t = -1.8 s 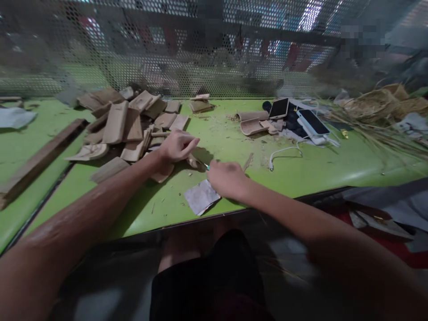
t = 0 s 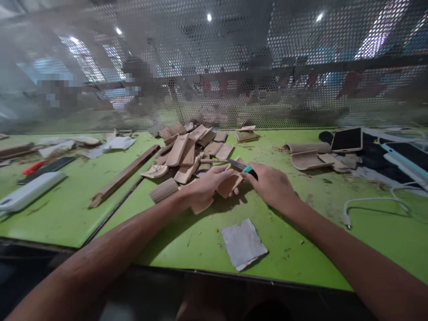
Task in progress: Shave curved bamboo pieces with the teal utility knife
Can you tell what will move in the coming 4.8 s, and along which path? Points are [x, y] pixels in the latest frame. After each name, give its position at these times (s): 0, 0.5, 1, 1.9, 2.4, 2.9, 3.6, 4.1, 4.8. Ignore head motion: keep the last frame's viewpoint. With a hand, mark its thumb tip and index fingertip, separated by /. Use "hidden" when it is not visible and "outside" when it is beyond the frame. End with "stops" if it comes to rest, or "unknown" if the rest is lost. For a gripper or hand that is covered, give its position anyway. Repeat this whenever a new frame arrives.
teal utility knife: [249, 170] [247, 170] [254, 163] [244, 171] [244, 172] [242, 172] [243, 168] [245, 171] [244, 173]
left hand: [240, 168]/[241, 176] [239, 171]/[235, 182] [241, 173]/[239, 177] [240, 167]/[238, 175] [241, 170]/[238, 178] [241, 168]/[235, 175] [240, 165]/[236, 171] [240, 167]/[239, 169] [242, 171]/[238, 176]
right hand: [244, 173]/[248, 170] [240, 170]/[246, 173] [245, 162]/[250, 167] [239, 173]/[241, 166] [238, 174]/[240, 167] [236, 172]/[241, 169] [237, 169]/[242, 165] [239, 173]/[241, 162] [239, 175]/[243, 169]

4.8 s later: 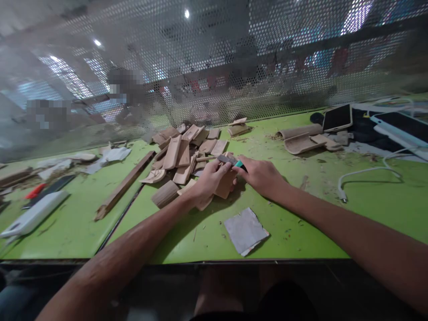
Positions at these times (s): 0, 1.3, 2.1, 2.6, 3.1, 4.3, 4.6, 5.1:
teal utility knife: [240, 165] [239, 164] [240, 157] [239, 164] [238, 166] [250, 148] [254, 144] [255, 147]
curved bamboo piece: [226, 181] [224, 179] [227, 176] [223, 179] [224, 181] [224, 174] stops
left hand: [236, 162]/[234, 169] [233, 160]/[235, 162] [234, 157]/[234, 153] [235, 164]/[237, 155] [237, 164]/[236, 163] [232, 156]/[234, 160] [226, 156]/[234, 160] [220, 149]/[236, 160]
right hand: [235, 167]/[239, 161] [234, 167]/[237, 154] [233, 158]/[241, 159] [235, 168]/[236, 153] [233, 170]/[234, 154] [244, 150]/[247, 152] [248, 146]/[251, 148] [249, 147]/[253, 154]

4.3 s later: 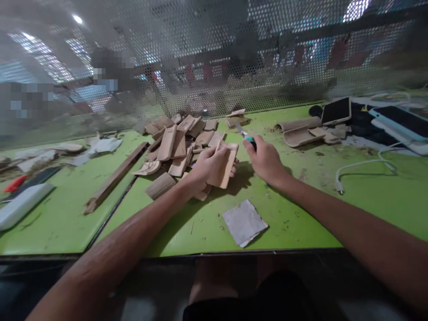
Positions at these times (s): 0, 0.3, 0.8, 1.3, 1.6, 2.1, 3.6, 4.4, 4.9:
teal utility knife: [250, 140] [254, 136] [255, 138] [259, 135] [254, 134] [238, 154] [239, 150] [241, 148] [244, 143]
left hand: [232, 147]/[233, 152] [226, 147]/[234, 152] [219, 140]/[235, 152] [218, 139]/[230, 157] [215, 137]/[226, 155] [229, 166]/[230, 158] [228, 165]/[228, 162] [229, 163]/[229, 162] [230, 164]/[231, 164]
right hand: [244, 142]/[247, 144] [248, 137]/[250, 141] [249, 138]/[253, 146] [251, 134]/[254, 141] [250, 133]/[249, 141] [234, 158]/[233, 154] [233, 155]/[241, 156] [235, 153]/[244, 152] [237, 148]/[248, 147]

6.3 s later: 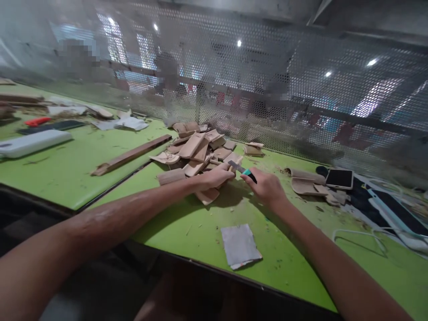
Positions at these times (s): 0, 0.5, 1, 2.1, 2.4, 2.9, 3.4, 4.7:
teal utility knife: [248, 174] [247, 171] [273, 163] [273, 164] [248, 171] [247, 170] [275, 165] [280, 165]
curved bamboo piece: [226, 168] [229, 169] [233, 167] [230, 167] [228, 169] [229, 168] [231, 167] [238, 166]
right hand: [241, 174]/[248, 177] [241, 172]/[250, 173] [265, 160]/[269, 166] [267, 161]/[267, 166] [242, 172]/[248, 174] [241, 172]/[250, 172] [267, 163]/[271, 170] [270, 160]/[276, 166]

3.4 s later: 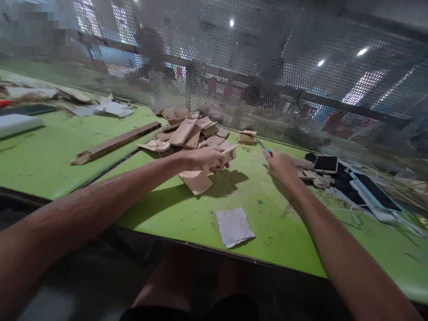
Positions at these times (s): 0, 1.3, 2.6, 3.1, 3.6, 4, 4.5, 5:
teal utility knife: [269, 152] [274, 152] [245, 153] [268, 144] [243, 158] [241, 157] [264, 150] [261, 153]
curved bamboo piece: [226, 154] [233, 153] [225, 157] [229, 151] [222, 154] [220, 156] [223, 148] [224, 165]
left hand: [226, 163]/[231, 162] [231, 163]/[233, 163] [228, 162]/[231, 161] [229, 162]/[233, 161] [230, 164]/[231, 161] [233, 160]/[233, 161] [231, 153]/[234, 150] [239, 155]/[238, 162]
right hand: [261, 150]/[265, 158] [265, 147]/[270, 154] [237, 153]/[247, 153] [265, 143]/[269, 149] [236, 157]/[246, 158] [233, 157]/[245, 158] [259, 149]/[267, 153] [255, 151]/[261, 155]

